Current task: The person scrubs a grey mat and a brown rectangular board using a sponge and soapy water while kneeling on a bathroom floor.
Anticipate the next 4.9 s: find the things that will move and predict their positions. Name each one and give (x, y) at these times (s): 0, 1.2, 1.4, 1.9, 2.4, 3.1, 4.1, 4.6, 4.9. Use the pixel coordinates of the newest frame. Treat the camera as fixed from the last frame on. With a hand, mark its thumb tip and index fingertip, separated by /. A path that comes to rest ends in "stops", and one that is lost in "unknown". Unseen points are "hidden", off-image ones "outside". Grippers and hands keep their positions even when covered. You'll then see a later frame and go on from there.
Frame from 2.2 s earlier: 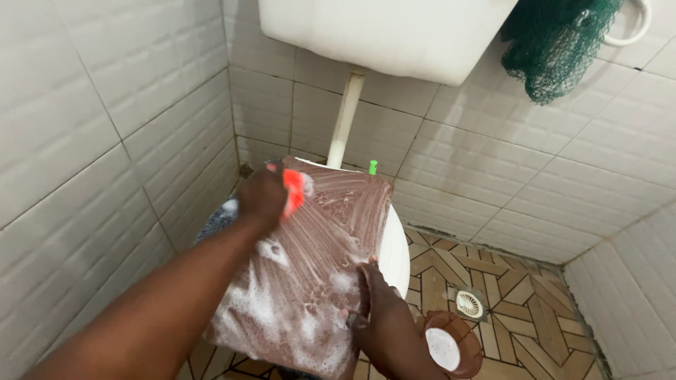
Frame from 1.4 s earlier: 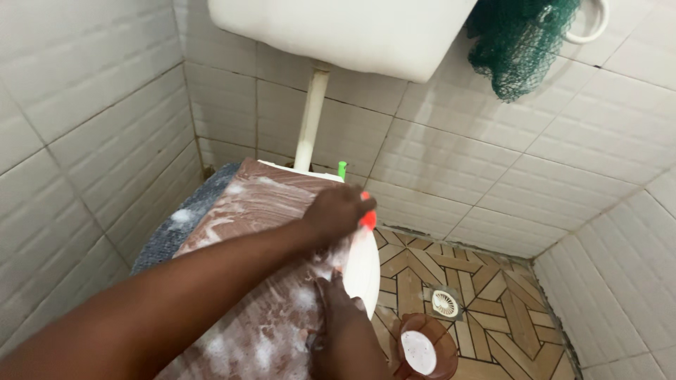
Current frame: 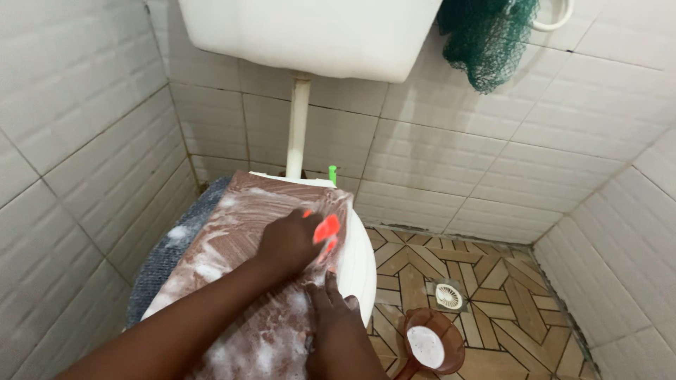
red mesh sponge: (326, 230) (243, 282) (231, 210) (202, 301) (193, 241) (295, 325) (295, 314) (341, 278) (271, 369)
left hand: (329, 240)/(320, 221) (235, 289)/(230, 258) (227, 208)/(220, 189) (193, 312)/(181, 281) (183, 237)/(168, 226) (300, 354)/(284, 305) (308, 299)/(281, 272) (280, 300)/(269, 262) (260, 309)/(265, 270)
right hand: (312, 342)/(309, 287) (319, 336)/(313, 281) (317, 335)/(311, 281) (316, 334)/(310, 281) (322, 329)/(310, 276) (329, 328)/(321, 276) (324, 311)/(323, 277) (340, 269)/(345, 245) outside/(254, 353)

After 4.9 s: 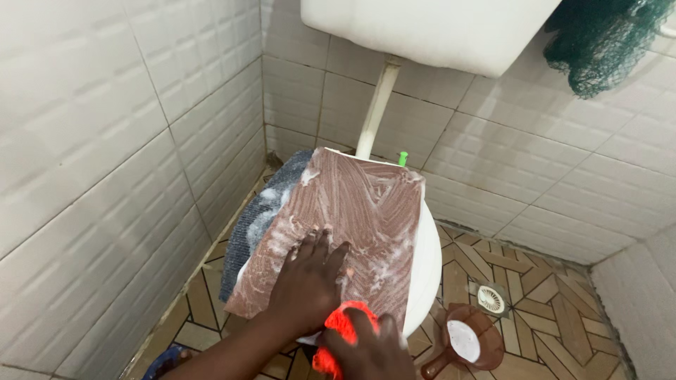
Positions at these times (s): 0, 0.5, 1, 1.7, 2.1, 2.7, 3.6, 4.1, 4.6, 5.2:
red mesh sponge: (343, 332) (384, 289) (386, 190) (389, 244) (377, 180) (366, 214) (351, 229) (334, 223) (376, 178) (341, 156)
left hand: (336, 278)/(342, 244) (327, 268)/(343, 248) (328, 258)/(340, 241) (326, 260)/(328, 233) (324, 261)/(323, 233) (313, 251)/(316, 231) (307, 253)/(311, 228) (305, 249)/(297, 217) (300, 246)/(296, 220) (303, 252)/(295, 226)
right hand: (341, 348)/(330, 316) (382, 324)/(378, 277) (382, 192)/(388, 178) (395, 259)/(393, 228) (373, 192)/(384, 168) (371, 234)/(369, 202) (362, 247)/(352, 215) (331, 237)/(329, 210) (379, 190)/(375, 169) (342, 159)/(338, 146)

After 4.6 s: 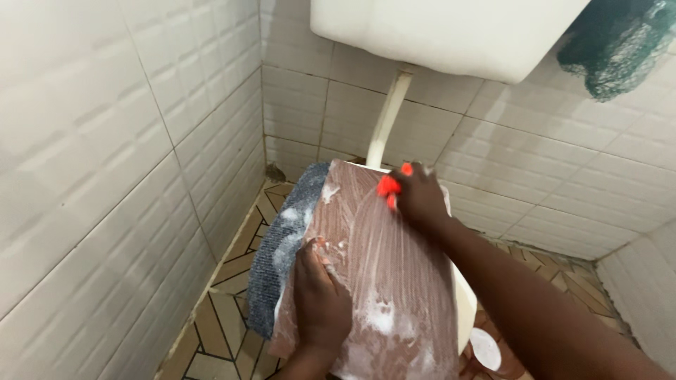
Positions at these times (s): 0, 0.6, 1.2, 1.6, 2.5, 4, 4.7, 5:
red mesh sponge: (391, 187) (350, 164) (350, 276) (421, 280) (448, 296) (541, 260) (449, 281) (448, 314)
grey mat with brown backing: (364, 270) (364, 270) (364, 270) (364, 270) (364, 270) (419, 274) (382, 259) (387, 254)
left hand: (324, 267)/(317, 239) (327, 274)/(315, 245) (316, 267)/(310, 242) (325, 262)/(322, 251) (363, 287)/(360, 289) (401, 276)/(396, 265) (340, 258)/(349, 246) (342, 241)/(351, 227)
right hand: (395, 199)/(389, 177) (352, 167)/(346, 154) (356, 294)/(343, 271) (424, 290)/(418, 264) (453, 283)/(474, 274) (562, 245)/(555, 238) (460, 278)/(474, 255) outside/(461, 291)

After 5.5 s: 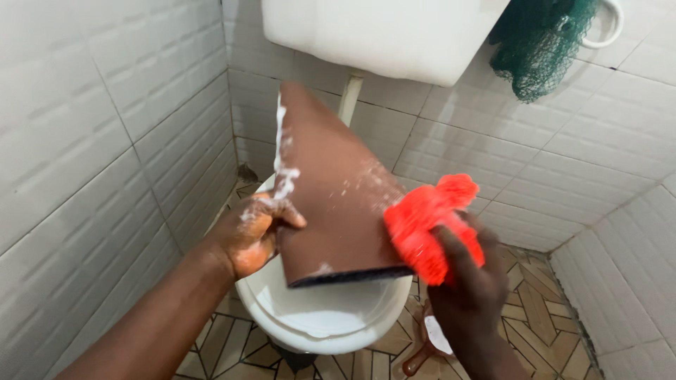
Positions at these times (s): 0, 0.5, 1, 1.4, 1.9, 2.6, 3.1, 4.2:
red mesh sponge: (433, 226) (347, 297) (410, 267) (412, 278) (318, 304) (372, 280) (326, 303) (395, 259)
grey mat with brown backing: (338, 206) (316, 241) (328, 240) (334, 238) (328, 239) stops
left hand: (296, 216)/(297, 206) (275, 254)/(264, 238) (280, 252)/(268, 234) (282, 250)/(269, 241) (303, 262)/(297, 235) (310, 269)/(301, 239) (306, 273)/(300, 243) (307, 263)/(301, 240)
right hand: (429, 253)/(435, 225) (358, 326)/(359, 286) (417, 259)/(421, 253) (420, 273)/(440, 253) (293, 347)/(298, 308) (363, 301)/(378, 275) (319, 334)/(322, 308) (375, 271)/(392, 251)

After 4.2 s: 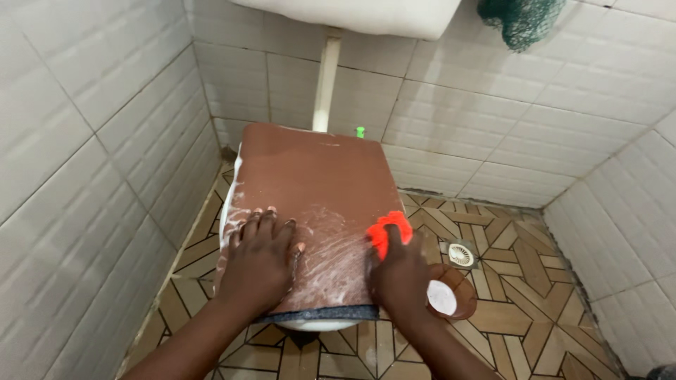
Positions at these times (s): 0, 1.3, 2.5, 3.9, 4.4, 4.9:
red mesh sponge: (389, 232) (409, 224) (367, 235) (250, 219) (247, 214) (361, 256)
left hand: (297, 246)/(288, 223) (297, 238)/(294, 223) (346, 262)/(351, 238) (253, 234)/(233, 210) (257, 210)/(228, 195) (329, 230)/(340, 217)
right hand: (370, 247)/(386, 225) (399, 230)/(413, 210) (392, 212)/(389, 207) (329, 270)/(346, 233) (334, 274)/(346, 233) (353, 233)/(362, 200)

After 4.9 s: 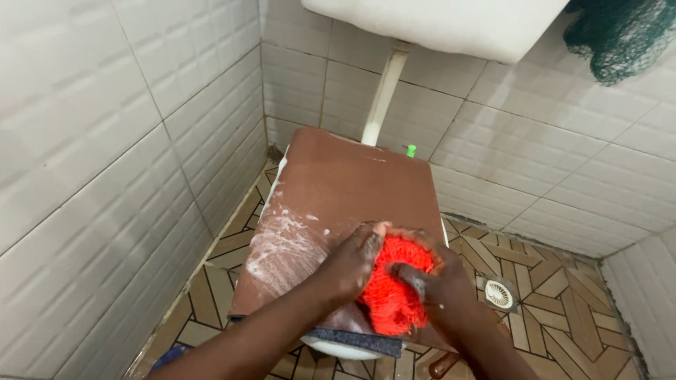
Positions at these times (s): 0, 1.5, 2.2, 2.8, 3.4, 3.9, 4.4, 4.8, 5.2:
red mesh sponge: (398, 283) (421, 261) (374, 248) (369, 138) (353, 233) (318, 157) (342, 214) (287, 176) (285, 135)
left hand: (369, 251)/(380, 237) (346, 252)/(337, 222) (330, 242)/(321, 215) (327, 242)/(324, 224) (314, 243)/(306, 208) (306, 243)/(293, 207) (287, 224)/(281, 206) (284, 230)/(264, 205) (283, 233)/(253, 203)
right hand: (395, 258)/(407, 225) (410, 284)/(409, 254) (368, 262)/(365, 232) (366, 144)/(366, 132) (358, 248)/(339, 230) (320, 163)/(313, 148) (341, 194)/(346, 175) (291, 190)/(280, 167) (281, 151)/(276, 136)

